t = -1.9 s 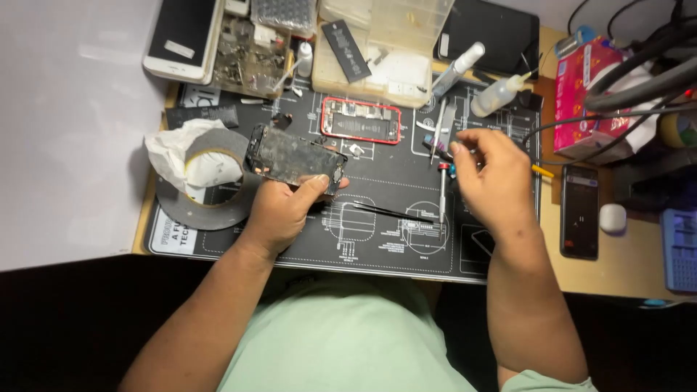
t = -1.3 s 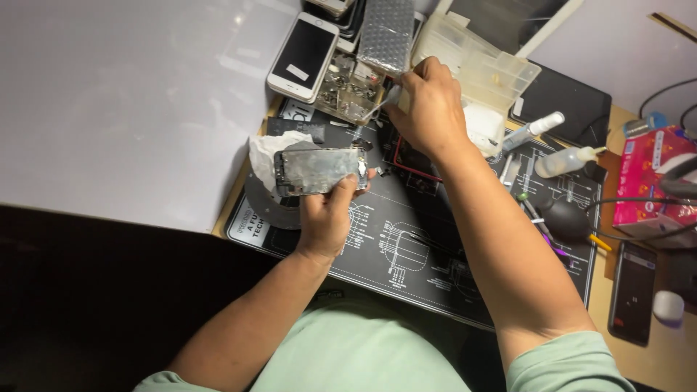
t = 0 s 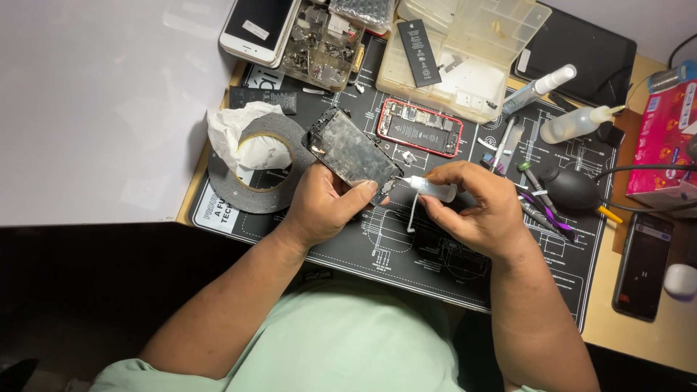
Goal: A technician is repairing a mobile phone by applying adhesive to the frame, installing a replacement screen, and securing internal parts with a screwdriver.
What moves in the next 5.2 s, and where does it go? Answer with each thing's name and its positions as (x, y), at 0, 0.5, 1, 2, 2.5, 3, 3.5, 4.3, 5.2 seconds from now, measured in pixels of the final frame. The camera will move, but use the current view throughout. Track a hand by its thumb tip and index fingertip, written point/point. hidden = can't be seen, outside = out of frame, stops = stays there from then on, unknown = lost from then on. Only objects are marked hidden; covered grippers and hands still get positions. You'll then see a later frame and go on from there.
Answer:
black phone screen assembly: (353, 156) (354, 157) (328, 141) (299, 136) (306, 138) (322, 142) (335, 153) (353, 159) (354, 159)
small white-tipped dropper bottle: (435, 189) (435, 189) (451, 171) (373, 51) stops
flat metal pry blade: (516, 138) (516, 138) (516, 138) (516, 138) (516, 138) (516, 138) (516, 138) hidden (522, 174)
tiny flex cable piece: (388, 186) (386, 188) (371, 161) (345, 143) (351, 148) (364, 163) (377, 176) hidden hidden
left hand: (382, 185)/(383, 188) (380, 185)/(382, 186) (360, 158)/(363, 150) (331, 148)/(338, 137) (336, 152)/(341, 142) (352, 163)/(366, 166) (362, 174)/(366, 175) (376, 184)/(375, 187) (371, 185)/(372, 188)
right hand: (420, 196)/(430, 185) (424, 194)/(429, 184) (448, 180)/(446, 154) (374, 58)/(377, 35) (378, 77)/(372, 9) (501, 205)/(497, 190) (547, 238)/(548, 230) (501, 154)/(518, 129) (532, 175)/(528, 173)

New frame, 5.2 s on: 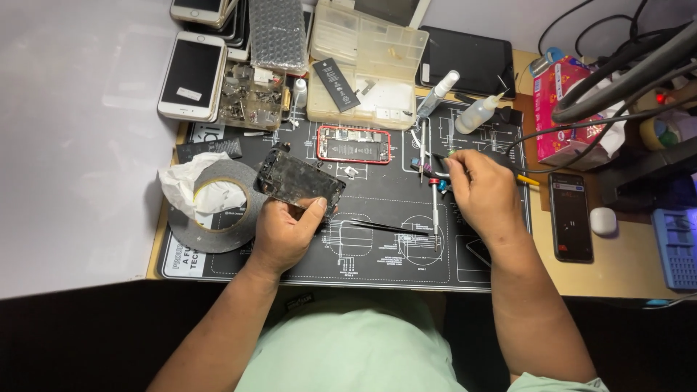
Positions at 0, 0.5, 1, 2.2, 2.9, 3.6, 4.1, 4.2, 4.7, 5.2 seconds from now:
black phone screen assembly: (300, 183) (299, 184) (299, 184) (298, 182) (302, 185) (302, 187) (301, 186) (301, 185) (297, 183) (273, 179)
flat metal pry blade: (443, 163) (425, 167) (410, 165) (376, 172) (376, 176) (374, 179) (371, 179) (371, 178) (379, 170) (339, 207)
left hand: (320, 202)/(322, 205) (324, 202)/(329, 201) (321, 200)/(326, 201) (329, 201)/(336, 198) (333, 202)/(340, 194) (335, 204)/(340, 195) (334, 204)/(341, 194) (334, 204)/(341, 193) (330, 201)/(335, 198) (309, 188)/(312, 185)
right hand: (452, 163)/(450, 162) (439, 202)/(429, 170) (413, 188)/(425, 155) (358, 182)/(365, 182) (358, 189)/(370, 188) (352, 194)/(363, 192) (351, 195)/(360, 193) (352, 195)/(361, 194) (365, 182)/(372, 183) (356, 214)/(343, 204)

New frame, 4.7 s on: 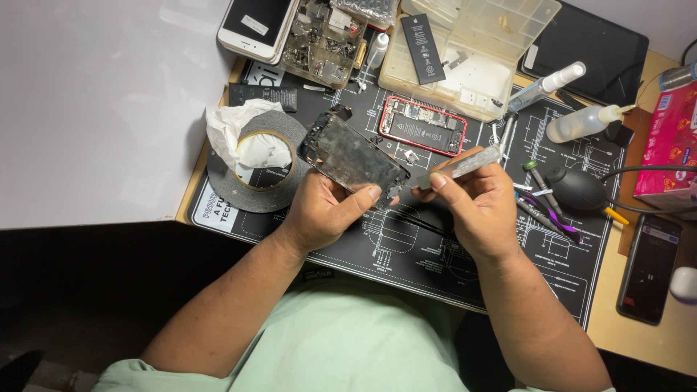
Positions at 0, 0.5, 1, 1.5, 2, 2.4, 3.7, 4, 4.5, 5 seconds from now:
black phone screen assembly: (355, 159) (330, 148) (352, 156) (357, 158) (359, 158) (359, 158) (346, 149) (347, 150) (339, 144) (348, 149)
flat metal pry blade: (457, 168) (393, 195) (398, 198) stops
tiny flex cable piece: hidden hidden hidden (399, 182) (399, 182) (400, 184) (465, 164) (440, 183) (433, 182) (420, 183)
left hand: (388, 189)/(394, 187) (368, 169)/(372, 166) (380, 180)/(389, 178) (389, 181)/(394, 174) (390, 179)/(396, 172) (387, 181)/(398, 177) (378, 174)/(390, 179) (371, 175)/(378, 184) (369, 169)/(375, 166) (371, 171)/(375, 170)
right hand: (432, 176)/(439, 179) (409, 207)/(397, 192) (400, 190)/(411, 171) (398, 186)/(406, 175) (398, 188)/(407, 176) (401, 191)/(409, 176) (464, 171)/(482, 161) (441, 186)/(448, 180) (438, 187)/(434, 185) (431, 193)/(423, 188)

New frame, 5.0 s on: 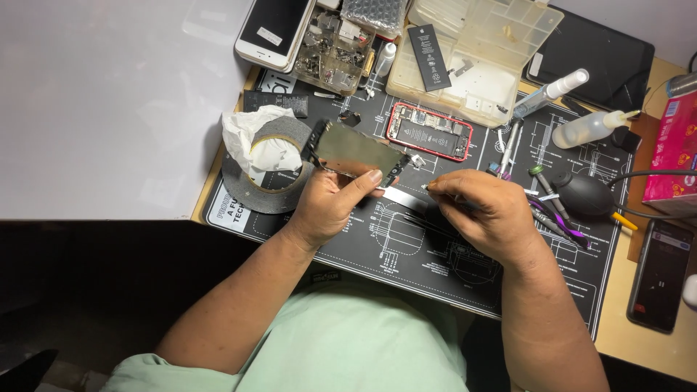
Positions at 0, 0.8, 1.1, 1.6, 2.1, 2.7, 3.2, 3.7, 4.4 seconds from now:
black phone screen assembly: (357, 154) (390, 223) (385, 219) (386, 221) (385, 224) (389, 187) (429, 123) (422, 114) (421, 114)
left hand: (379, 175)/(383, 174) (405, 226)/(417, 211) (403, 215)/(411, 203) (406, 201)/(395, 189) (411, 214)/(391, 205) (412, 207)/(425, 166) (389, 78)/(456, 68) (390, 62)/(463, 73) (387, 64)/(462, 69)
right hand: (437, 196)/(429, 191) (438, 200)/(428, 192) (435, 203)/(425, 195) (433, 205)/(426, 196) (433, 200)/(426, 190) (441, 187)/(433, 176) (444, 174)/(441, 168) (446, 170)/(437, 166) (445, 170)/(436, 164)

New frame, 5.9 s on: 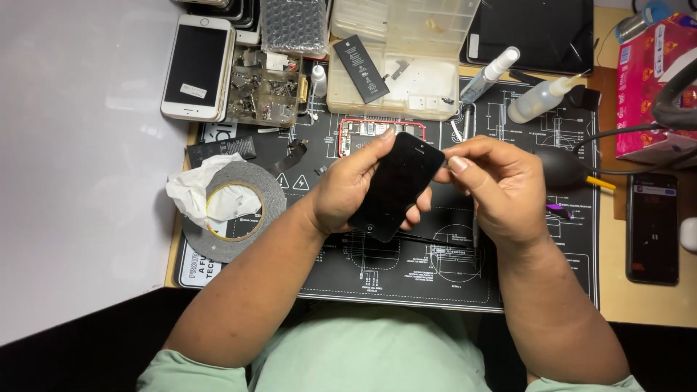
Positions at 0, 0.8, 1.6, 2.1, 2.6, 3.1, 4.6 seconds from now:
left hand: (395, 131)/(442, 177) (404, 139)/(435, 193) (400, 140)/(437, 193) (399, 139)/(436, 192) (399, 139)/(437, 192) (404, 140)/(434, 191) (407, 139)/(433, 189)
right hand: (453, 159)/(448, 153) (453, 172)/(448, 162) (454, 172)/(449, 161) (455, 170)/(449, 160) (454, 171)/(448, 161) (448, 172)/(446, 163) (413, 181)/(438, 169)

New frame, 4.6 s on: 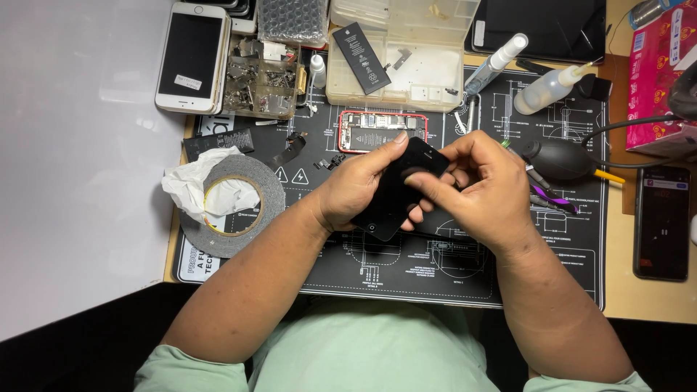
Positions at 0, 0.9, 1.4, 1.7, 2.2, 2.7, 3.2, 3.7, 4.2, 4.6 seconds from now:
black phone screen assembly: (400, 188) (408, 132) (428, 138) (431, 147) (429, 152) (430, 169) (435, 169) (423, 156) (330, 89) (339, 98)
left hand: (410, 134)/(436, 185) (390, 115)/(404, 91) (405, 122)/(408, 104) (393, 122)/(411, 116) (405, 138)/(409, 133) (412, 141)/(419, 143) (431, 169)/(436, 136) (444, 192)/(439, 135) (366, 95)/(336, 68) (368, 104)/(343, 74)
right hand: (416, 177)/(442, 165) (430, 164)/(426, 151) (452, 142)/(445, 138) (452, 144)/(449, 147) (452, 148)/(449, 135) (454, 152)/(454, 147) (468, 131)/(463, 124) (456, 138)/(471, 119) (487, 200)/(503, 215) (481, 221)/(489, 232)

